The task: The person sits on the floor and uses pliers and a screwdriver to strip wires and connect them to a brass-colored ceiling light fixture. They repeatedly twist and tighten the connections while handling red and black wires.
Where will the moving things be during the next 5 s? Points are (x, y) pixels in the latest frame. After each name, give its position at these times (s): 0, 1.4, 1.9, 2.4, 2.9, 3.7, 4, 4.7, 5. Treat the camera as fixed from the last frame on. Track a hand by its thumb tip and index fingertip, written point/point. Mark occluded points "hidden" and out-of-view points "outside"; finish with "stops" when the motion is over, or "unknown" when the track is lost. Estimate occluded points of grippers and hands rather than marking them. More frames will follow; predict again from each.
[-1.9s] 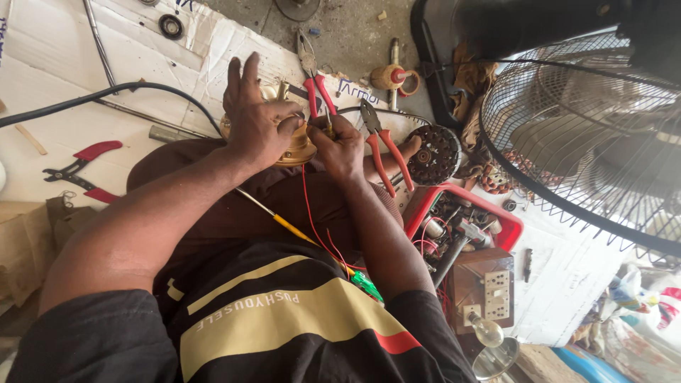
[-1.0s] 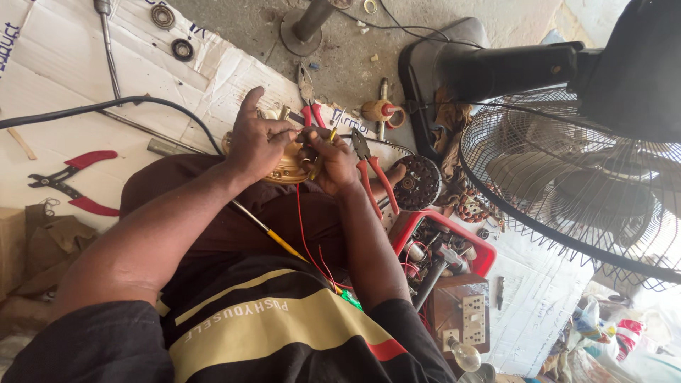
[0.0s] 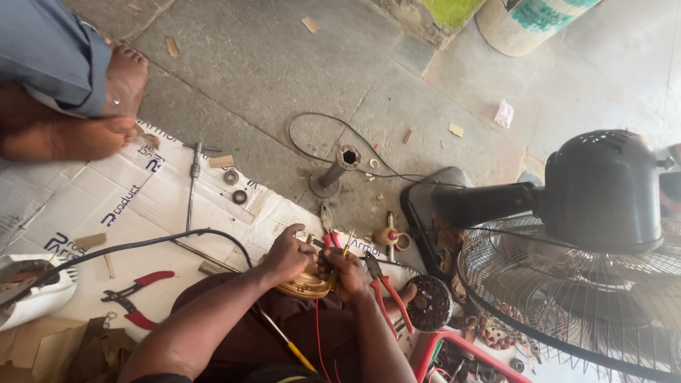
small yellow screwdriver: (345, 253) (346, 251) (344, 253) (360, 264) (346, 275) (346, 267) (350, 265) (343, 275) (342, 275)
right hand: (329, 252)/(326, 254) (331, 249)/(328, 258) (329, 251)/(327, 256) (356, 269)/(358, 260) (347, 278)/(350, 273) (353, 265)/(352, 268) (355, 259)/(354, 260) (349, 273)/(350, 277) (347, 267)/(350, 280)

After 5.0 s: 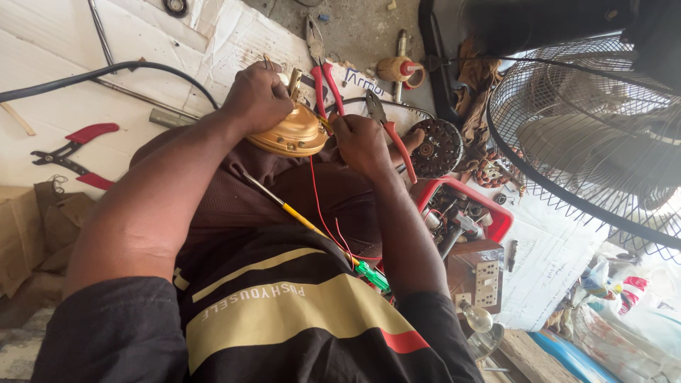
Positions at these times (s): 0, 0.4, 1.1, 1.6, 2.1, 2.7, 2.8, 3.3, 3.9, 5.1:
small yellow screwdriver: (327, 124) (326, 122) (330, 116) (326, 119) (324, 121) (321, 118) (326, 122) hidden hidden (358, 129)
left hand: (287, 100)/(282, 100) (285, 98)/(282, 100) (290, 96)/(285, 96) (289, 97)/(285, 97) (289, 96)/(284, 96) (288, 97)/(283, 98) (288, 97)/(282, 96) (291, 99)/(283, 97) (288, 100)/(282, 98) (286, 89)/(287, 74)
right hand: (335, 114)/(338, 129) (333, 114)/(334, 132) (323, 121)/(327, 106) (329, 118)/(334, 122) (327, 113)/(330, 128) (318, 117)/(322, 122) (319, 123)/(325, 108) (320, 126)/(319, 123) (321, 121)/(320, 121) (360, 139)/(356, 128)

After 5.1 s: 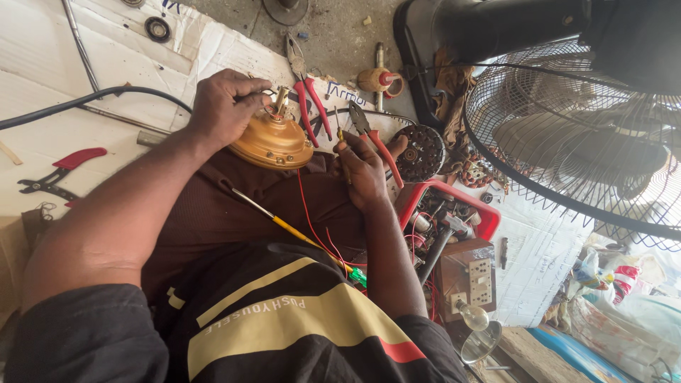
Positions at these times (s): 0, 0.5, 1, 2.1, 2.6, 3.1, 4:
small yellow screwdriver: (340, 136) (326, 130) (323, 127) (340, 112) (339, 110) (335, 120) (335, 120)
left hand: (268, 101)/(268, 87) (278, 106)/(275, 95) (276, 100)/(276, 94) (275, 94)/(280, 93) (284, 105)/(286, 103) (275, 106)/(278, 102) (88, 180)/(85, 192)
right hand: (342, 145)/(339, 135) (326, 142)/(325, 132) (328, 138)/(330, 129) (303, 108)/(303, 107) (303, 112)/(309, 101) (360, 132)/(363, 126) (344, 142)/(349, 139)

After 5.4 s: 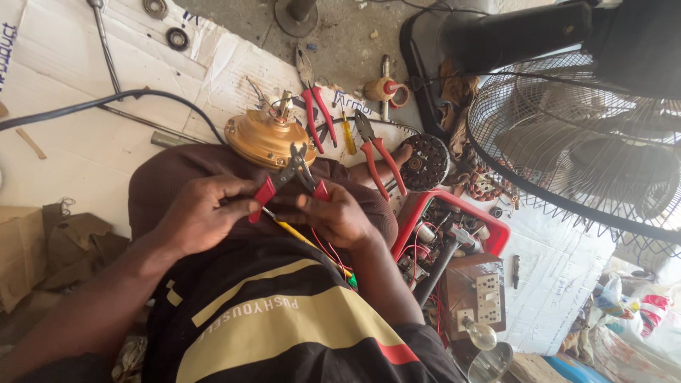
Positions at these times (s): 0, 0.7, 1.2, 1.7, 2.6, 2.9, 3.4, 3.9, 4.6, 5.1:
red-handled black wire stripper: (292, 179) (325, 146) (313, 132) (313, 132) (315, 129) (313, 128) (315, 128) (314, 131) (318, 135) (351, 139)
left hand: (261, 206)/(264, 190) (282, 103)/(289, 94) (304, 104)/(305, 99) (307, 108)/(307, 102) (302, 105)/(307, 104) (306, 105)/(309, 103) (307, 107)/(310, 104) (314, 119)/(311, 113) (316, 123)/(290, 119) (273, 130)/(260, 86)
right hand: (303, 199)/(282, 182) (311, 163)/(325, 138) (308, 160)/(329, 118) (312, 157)/(328, 122) (307, 160)/(333, 118) (308, 160)/(331, 116) (308, 155)/(330, 119) (311, 154)/(326, 124) (307, 161)/(318, 136) (332, 162)/(335, 142)

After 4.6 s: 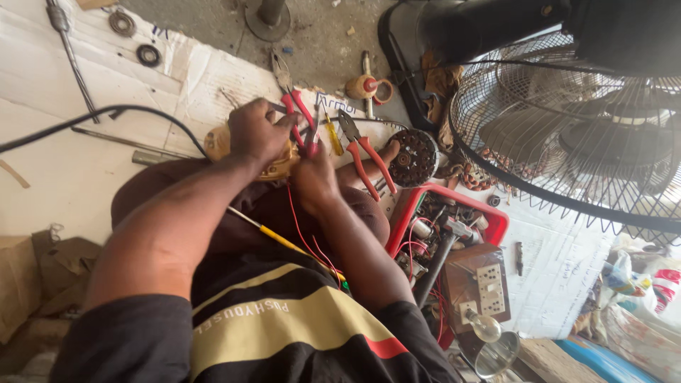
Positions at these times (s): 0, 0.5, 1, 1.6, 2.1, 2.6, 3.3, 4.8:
red-handled black wire stripper: (306, 138) (339, 140) (331, 142) (317, 145) (315, 143) (312, 143) (292, 137) (328, 138)
left hand: (301, 127)/(275, 125) (258, 138)/(240, 95) (247, 129)/(251, 120) (235, 105)/(238, 102) (239, 111)/(242, 106) (248, 124)/(252, 120) (274, 123)/(277, 118) (263, 120)/(265, 112)
right hand: (297, 165)/(307, 139) (322, 164)/(323, 144) (312, 169)/(322, 137) (299, 170)/(325, 133) (298, 171)/(323, 133) (300, 173)/(316, 129) (300, 169)/(307, 124) (317, 150)/(332, 136)

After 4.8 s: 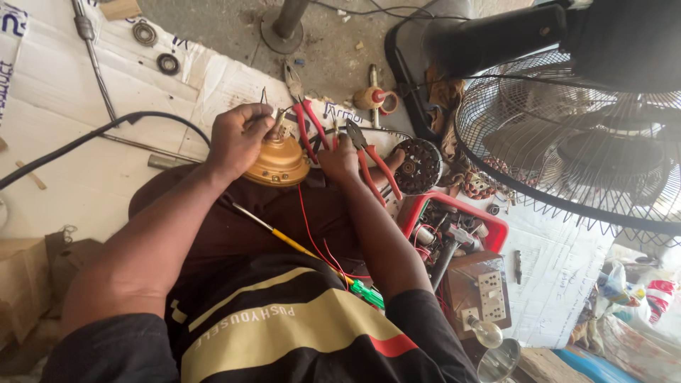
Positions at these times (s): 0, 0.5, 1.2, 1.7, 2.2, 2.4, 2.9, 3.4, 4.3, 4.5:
red-handled black wire stripper: (334, 139) (316, 118) stops
left hand: (273, 119)/(275, 112) (278, 120)/(279, 113) (278, 129)/(279, 122) (277, 131)/(280, 125) (282, 135)/(283, 128) (283, 136)/(283, 128) (287, 140)/(289, 125) (290, 137)/(293, 131) stops
right hand: (322, 152)/(337, 138) (304, 114)/(308, 104) (288, 137)/(285, 136) (287, 131)/(282, 133) (290, 137)/(285, 134) (293, 139)/(288, 135) (301, 138)/(299, 142) (313, 139)/(310, 135) (311, 138)/(306, 143) (350, 150)/(357, 141)

